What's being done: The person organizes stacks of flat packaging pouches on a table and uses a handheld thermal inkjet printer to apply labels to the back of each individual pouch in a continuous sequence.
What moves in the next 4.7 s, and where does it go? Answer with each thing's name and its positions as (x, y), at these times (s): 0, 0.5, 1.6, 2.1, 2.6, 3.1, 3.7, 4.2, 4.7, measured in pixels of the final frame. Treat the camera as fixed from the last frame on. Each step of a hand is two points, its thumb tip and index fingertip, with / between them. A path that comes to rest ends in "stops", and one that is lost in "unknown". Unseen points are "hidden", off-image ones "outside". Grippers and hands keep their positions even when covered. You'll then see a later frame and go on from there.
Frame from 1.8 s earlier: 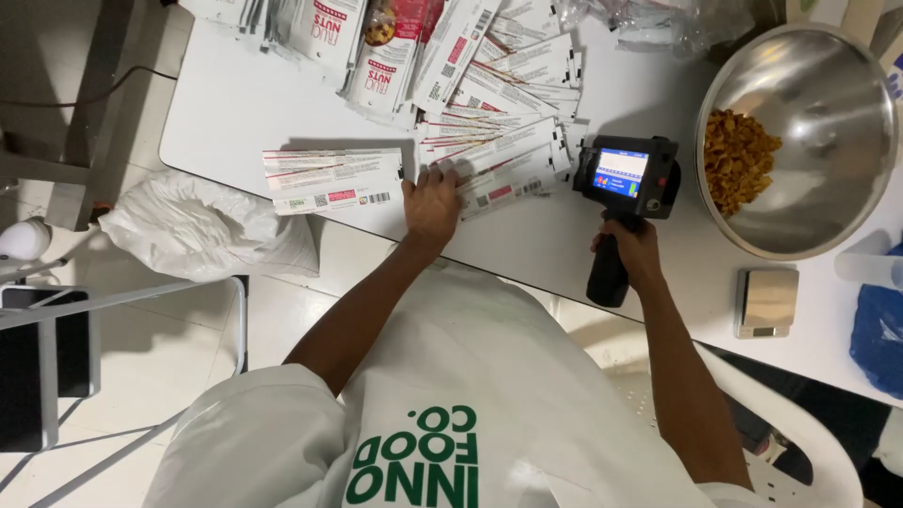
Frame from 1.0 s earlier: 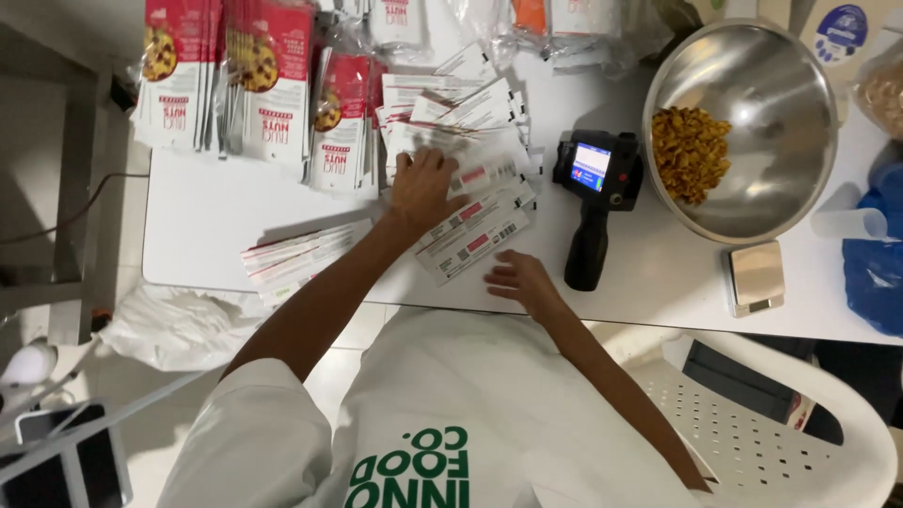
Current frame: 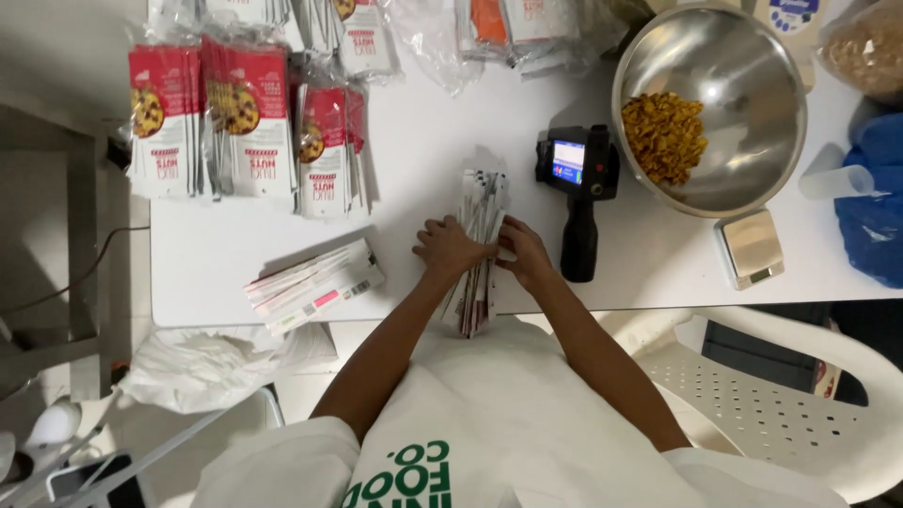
stack of red and white pouches: (480, 251) (480, 245) (492, 289) (507, 235) (501, 268) (501, 224) (523, 212) (532, 173) (548, 239)
clear plastic bag: (420, 45) (420, 45) (420, 45) (420, 45) (420, 45) (420, 45) (420, 45) (470, 84) (465, 212)
left hand: (503, 251)/(449, 224) (508, 264)/(477, 218) (437, 162)/(478, 195) (511, 298)/(489, 254) (481, 253)/(410, 195) (519, 280)/(508, 285) (449, 31)/(404, 64) (480, 125)/(473, 120) (410, 215)/(404, 173)
right hand: (494, 222)/(502, 216) (485, 248)/(487, 232) (523, 258)/(492, 257) (516, 223)/(555, 190) (484, 296)/(485, 248) (468, 250)/(510, 201) (501, 190)/(517, 166) (521, 137)/(493, 115) (510, 277)/(507, 211)

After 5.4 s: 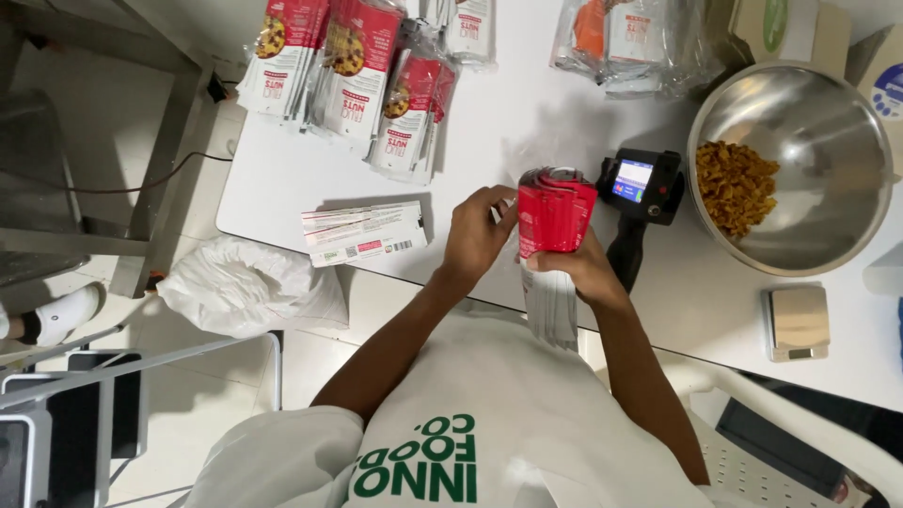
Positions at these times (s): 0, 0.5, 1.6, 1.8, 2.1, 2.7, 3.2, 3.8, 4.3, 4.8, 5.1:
stack of red and white pouches: (553, 251) (538, 247) (534, 265) (527, 251) (544, 67) (526, 38) stops
clear plastic bag: (533, 169) (517, 166) (539, 215) (531, 211) (551, 16) (539, 2) (539, 2) (539, 2) hidden hidden hidden
second stack of red and white pouches: (471, 27) (471, 27) (471, 27) (471, 27) (471, 27) outside (519, 73) (568, 241) (529, 339) (537, 324) (551, 297)
second clear plastic bag: (471, 31) (471, 31) (471, 31) (471, 31) (471, 31) outside (507, 76) (565, 242) (533, 341) (546, 333) (557, 313)
left hand: (518, 203)/(518, 196) (479, 169)/(478, 174) (543, 234)/(528, 226) (512, 178)/(501, 189) (468, 92)/(472, 63) outside (446, 14)/(444, 25) (537, 229)/(541, 190) (519, 313)/(520, 313) (488, 210)/(479, 249) (464, 176)/(478, 218)
right hand: (529, 262)/(532, 226) (511, 258)/(504, 230) (524, 239)/(550, 217) (524, 222)/(556, 202) (539, 9)/outside (544, 117)/(536, 116) (543, 127)/(605, 85) (560, 242)/(558, 236) (533, 364)/(527, 319) (545, 351)/(524, 320) (555, 350)/(536, 310)

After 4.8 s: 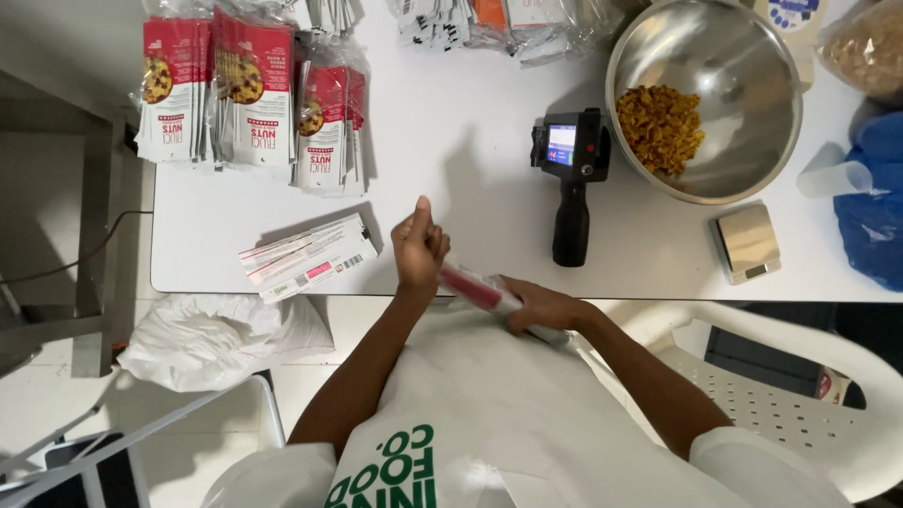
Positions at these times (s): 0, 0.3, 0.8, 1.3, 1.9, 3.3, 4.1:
black handheld inkjet printer: (573, 169) (573, 169) (573, 169) (573, 169) (572, 164) (537, 254) (569, 245)
second stack of red and white pouches: (501, 302) (503, 273) (479, 244) (430, 210) (451, 229) stops
second clear plastic bag: (515, 308) (518, 286) (510, 243) (518, 49) (526, 94) stops
left hand: (422, 201)/(423, 243) (384, 173)/(411, 212) (473, 237)/(451, 215) (405, 219)/(384, 213) (432, 232)/(409, 223) (454, 235)/(451, 222) (456, 240)/(454, 226)
right hand: (513, 327)/(487, 301) (519, 324)/(493, 289) (510, 286)/(497, 214) (526, 118)/(570, 0) (540, 193)/(552, 188) (527, 285)/(530, 294) (546, 276)/(549, 281)

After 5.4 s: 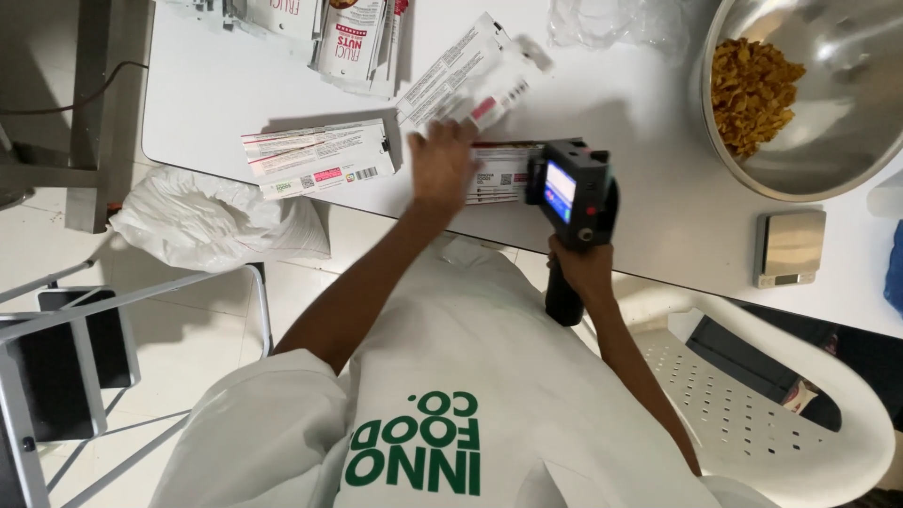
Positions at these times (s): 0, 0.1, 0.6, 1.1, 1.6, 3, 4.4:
black handheld inkjet printer: (576, 209) (567, 208) (565, 209) (568, 206) (575, 206) (610, 207) (565, 200)
left hand: (479, 162)/(469, 140) (482, 177)/(481, 158) (483, 180)/(482, 157) (483, 174)/(484, 153) (482, 175)/(477, 136) (473, 168)/(473, 161) (482, 182)/(477, 157)
right hand: (547, 243)/(553, 247) (545, 238)/(547, 245) (540, 242)/(546, 245) (538, 240)/(546, 244) (545, 240)/(554, 245) (573, 239)/(580, 243) (545, 232)/(550, 239)

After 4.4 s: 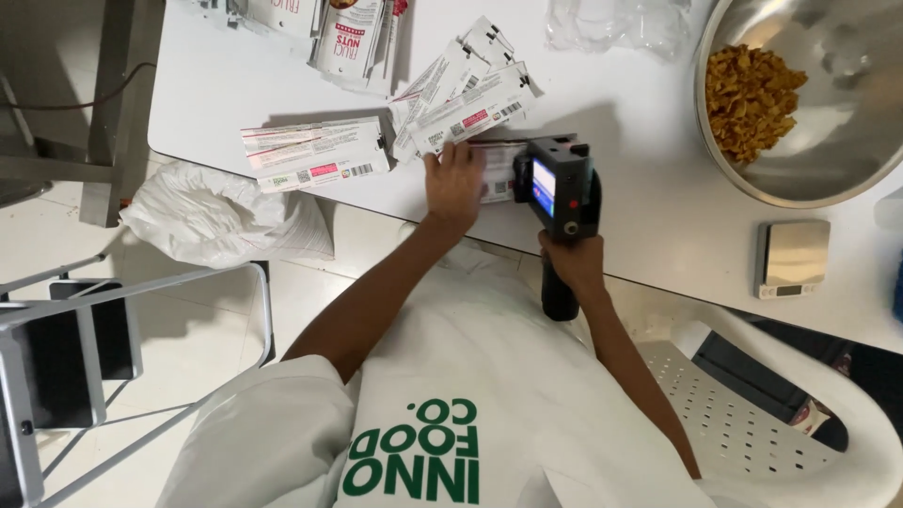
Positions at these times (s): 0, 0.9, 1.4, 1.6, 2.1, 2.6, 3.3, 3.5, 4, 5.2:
black handheld inkjet printer: (562, 205) (593, 203) (617, 205) (564, 207) (573, 206) (581, 207) (570, 203) (609, 204) stops
left hand: (481, 186)/(475, 161) (475, 181)/(474, 159) (468, 174)/(470, 165) (486, 186)/(480, 146) (475, 173)/(471, 145) (464, 163)/(462, 140) (477, 163)/(478, 164) (477, 166)/(475, 160) (476, 170)/(482, 169) (452, 155)/(451, 129)
right hand: (541, 237)/(546, 243) (566, 234)/(570, 239) (581, 236)/(588, 241) (545, 240)/(550, 246) (551, 239)/(555, 244) (556, 240)/(560, 247) (552, 237)/(554, 247) (576, 236)/(580, 245) (568, 239)/(580, 244) (567, 236)/(575, 241)

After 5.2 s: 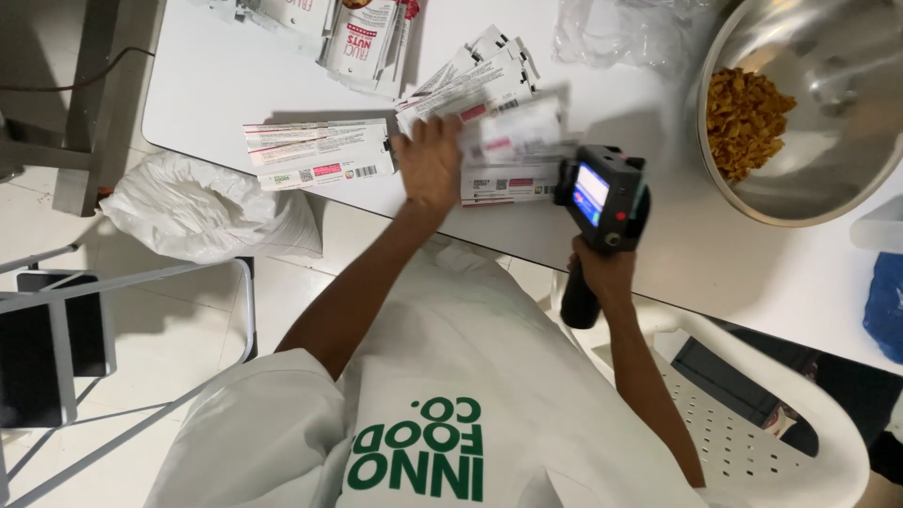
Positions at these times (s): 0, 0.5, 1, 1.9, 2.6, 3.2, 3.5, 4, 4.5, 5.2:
black handheld inkjet printer: (604, 212) (604, 209) (608, 209) (571, 205) (609, 210) (613, 209) (562, 207) (564, 207) (553, 207) (561, 208)
left hand: (456, 157)/(456, 131) (457, 155)/(466, 143) (474, 171)/(476, 162) (474, 159)/(480, 159) (471, 162)/(474, 152) (457, 148)/(458, 135) (476, 164)/(480, 162) (478, 152)/(483, 164) (478, 160)/(483, 155) (485, 162)/(483, 161)
right hand: (567, 242)/(574, 247) (570, 239)/(573, 246) (574, 240)/(577, 246) (547, 239)/(552, 246) (572, 240)/(576, 245) (578, 242)/(582, 245) (546, 239)/(549, 246) (548, 240)/(548, 249) (537, 238)/(542, 245) (546, 241)/(556, 245)

